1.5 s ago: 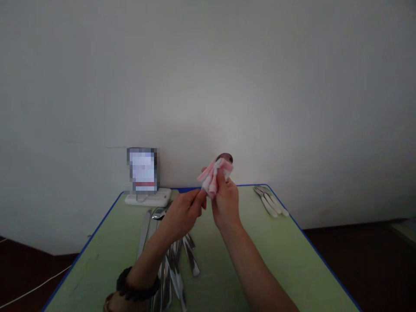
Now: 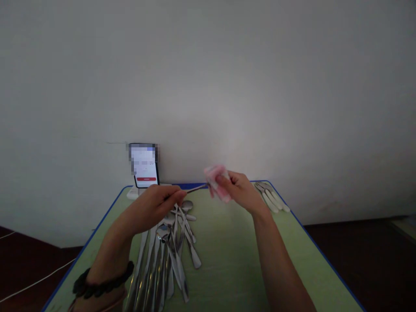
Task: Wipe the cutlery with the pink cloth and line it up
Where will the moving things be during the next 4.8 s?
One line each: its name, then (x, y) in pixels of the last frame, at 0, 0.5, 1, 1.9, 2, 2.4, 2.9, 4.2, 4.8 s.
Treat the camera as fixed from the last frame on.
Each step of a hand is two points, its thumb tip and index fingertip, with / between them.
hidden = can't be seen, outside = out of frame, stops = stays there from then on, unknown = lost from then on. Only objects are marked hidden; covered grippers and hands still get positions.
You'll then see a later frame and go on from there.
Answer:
pink and white cloth: (218, 182) (206, 173) (209, 172) (212, 172) (218, 171) (226, 170) (220, 195) (230, 165) (216, 172)
long steel spoon: (194, 189) (204, 177) (209, 174) (212, 176) (213, 178) (207, 179) (190, 199) (207, 184) (208, 182)
left hand: (186, 192)/(178, 207) (200, 188)/(202, 198) (203, 189)/(205, 193) (206, 185)/(204, 199) (208, 186)/(207, 200) (204, 189)/(200, 204) (180, 206)/(159, 224) (197, 184)/(191, 205) (201, 195)/(204, 200)
right hand: (218, 175)/(218, 187) (215, 165)/(208, 180) (215, 164)/(204, 172) (220, 166)/(206, 172) (226, 164)/(210, 166) (229, 161)/(221, 170) (217, 194)/(215, 198) (233, 159)/(224, 169) (224, 163)/(216, 174)

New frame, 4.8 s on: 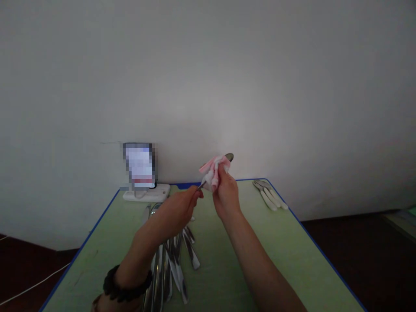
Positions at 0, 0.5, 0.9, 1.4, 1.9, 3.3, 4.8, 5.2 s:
pink and white cloth: (214, 171) (216, 174) (222, 169) (207, 176) (206, 202) (206, 206) (211, 223) (211, 223)
long steel spoon: (205, 181) (207, 184) (211, 181) (210, 164) (184, 187) (191, 198) (189, 196) (237, 208)
left hand: (198, 195)/(202, 200) (198, 195)/(198, 198) (200, 200)/(201, 206) (185, 181)/(179, 195) (169, 170)/(174, 174) (190, 192)/(190, 196) (177, 184)/(168, 205) (220, 206)/(214, 197)
right hand: (222, 162)/(213, 173) (218, 167)/(217, 181) (225, 163)/(218, 169) (206, 169)/(208, 181) (197, 200)/(198, 209) (194, 202)/(191, 208) (207, 209)/(206, 192) (245, 214)/(236, 209)

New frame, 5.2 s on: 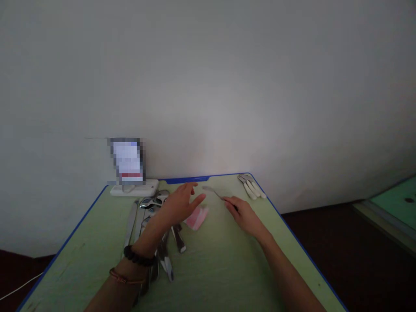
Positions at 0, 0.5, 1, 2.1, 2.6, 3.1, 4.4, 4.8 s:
pink and white cloth: (197, 218) (197, 218) (197, 218) (197, 218) (197, 218) (197, 218) (198, 209) (195, 196)
long steel spoon: (220, 198) (237, 191) (238, 187) (241, 189) stops
long steel spoon: hidden hidden hidden hidden (157, 211) (158, 211) (161, 190) (159, 186)
left hand: (203, 194)/(198, 188) (207, 218)/(207, 214) (207, 214)/(205, 215) (170, 199)/(168, 202) (150, 207)/(148, 207) (151, 212)/(146, 211) (165, 178)/(169, 189) (162, 176)/(163, 188)
right hand: (225, 201)/(219, 198) (239, 196)/(235, 191) (240, 193)/(238, 187) (194, 204)/(194, 191) (168, 213)/(170, 210) (168, 212)/(175, 212) (193, 216)/(194, 199) (192, 188)/(191, 190)

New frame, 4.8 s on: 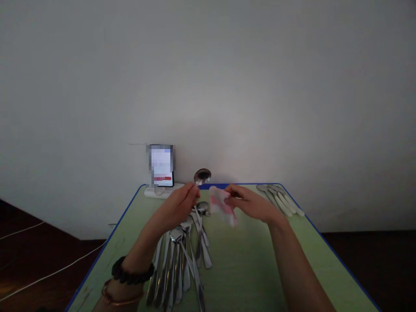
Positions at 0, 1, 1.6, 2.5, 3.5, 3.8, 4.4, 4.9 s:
pink and white cloth: (222, 205) (218, 203) (216, 194) (218, 183) (220, 194) (223, 188) (216, 198) (217, 208)
long steel spoon: (194, 195) (199, 205) (199, 203) (199, 195) (198, 202) (201, 201) (196, 205) (198, 211)
left hand: (198, 186)/(198, 198) (204, 202)/(203, 212) (203, 203)/(203, 212) (203, 198)/(202, 211) (195, 204)/(191, 218) (197, 203)/(192, 219) (194, 205)/(189, 221) (198, 213)/(190, 224)
right hand: (226, 200)/(224, 201) (216, 196)/(218, 186) (210, 196)/(214, 175) (221, 175)/(215, 174) (215, 209)/(212, 176) (231, 191)/(224, 172) (225, 208)/(210, 197) (213, 214)/(206, 200)

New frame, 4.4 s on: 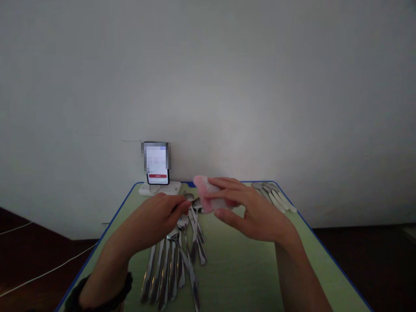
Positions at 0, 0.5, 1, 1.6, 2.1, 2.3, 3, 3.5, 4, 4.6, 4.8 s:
pink and white cloth: (211, 193) (211, 204) (225, 208) (224, 179) (233, 186) (240, 209) (237, 208) (252, 170) (235, 175) (234, 178) (232, 174)
long steel spoon: (192, 202) (194, 208) (200, 211) (208, 192) (203, 191) (201, 204) (204, 210) (218, 196) (209, 190) (207, 191) (210, 189)
left hand: (189, 202)/(184, 218) (193, 210)/(185, 221) (198, 213)/(193, 222) (209, 195)/(209, 207) (195, 202)/(187, 214) (192, 210)/(184, 219) (195, 211)/(188, 218) (211, 201)/(206, 212) (205, 194)/(201, 205) stops
right hand: (220, 205)/(206, 194) (208, 211)/(202, 197) (218, 211)/(212, 210) (229, 168)/(214, 168) (229, 178)/(219, 177) (230, 202)/(223, 204) (231, 205)/(219, 207) (260, 158)/(242, 156) (235, 165)/(225, 161) (233, 168)/(220, 167) (239, 162)/(221, 163)

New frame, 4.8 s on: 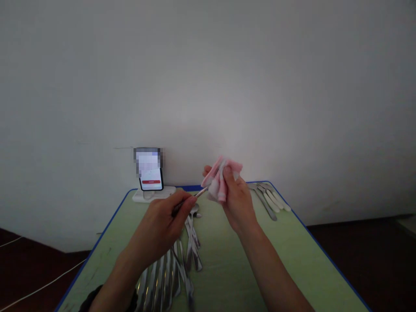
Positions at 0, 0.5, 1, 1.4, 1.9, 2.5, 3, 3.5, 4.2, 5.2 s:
pink and white cloth: (221, 178) (212, 184) (224, 187) (232, 207) (218, 221) (217, 228) (236, 225) (238, 217) (226, 183) (219, 195)
long steel spoon: (200, 193) (201, 192) (195, 184) (201, 201) (202, 212) (200, 215) (209, 218) (207, 212) (205, 201) (206, 207)
left hand: (195, 199)/(192, 210) (201, 201)/(200, 209) (173, 190)/(175, 186) (181, 202)/(188, 198) (184, 204)/(187, 200) (180, 207)/(181, 201) (176, 202)/(178, 201) (173, 200)/(175, 196) (196, 210)/(194, 220) (204, 210)/(201, 213)
right hand: (227, 165)/(211, 167) (218, 170)/(206, 170) (222, 183)/(216, 183) (228, 202)/(225, 205) (211, 224)/(214, 227) (212, 227)/(205, 225) (231, 224)/(229, 225) (236, 199)/(236, 216) (224, 178)/(221, 178) (220, 187)/(215, 189)

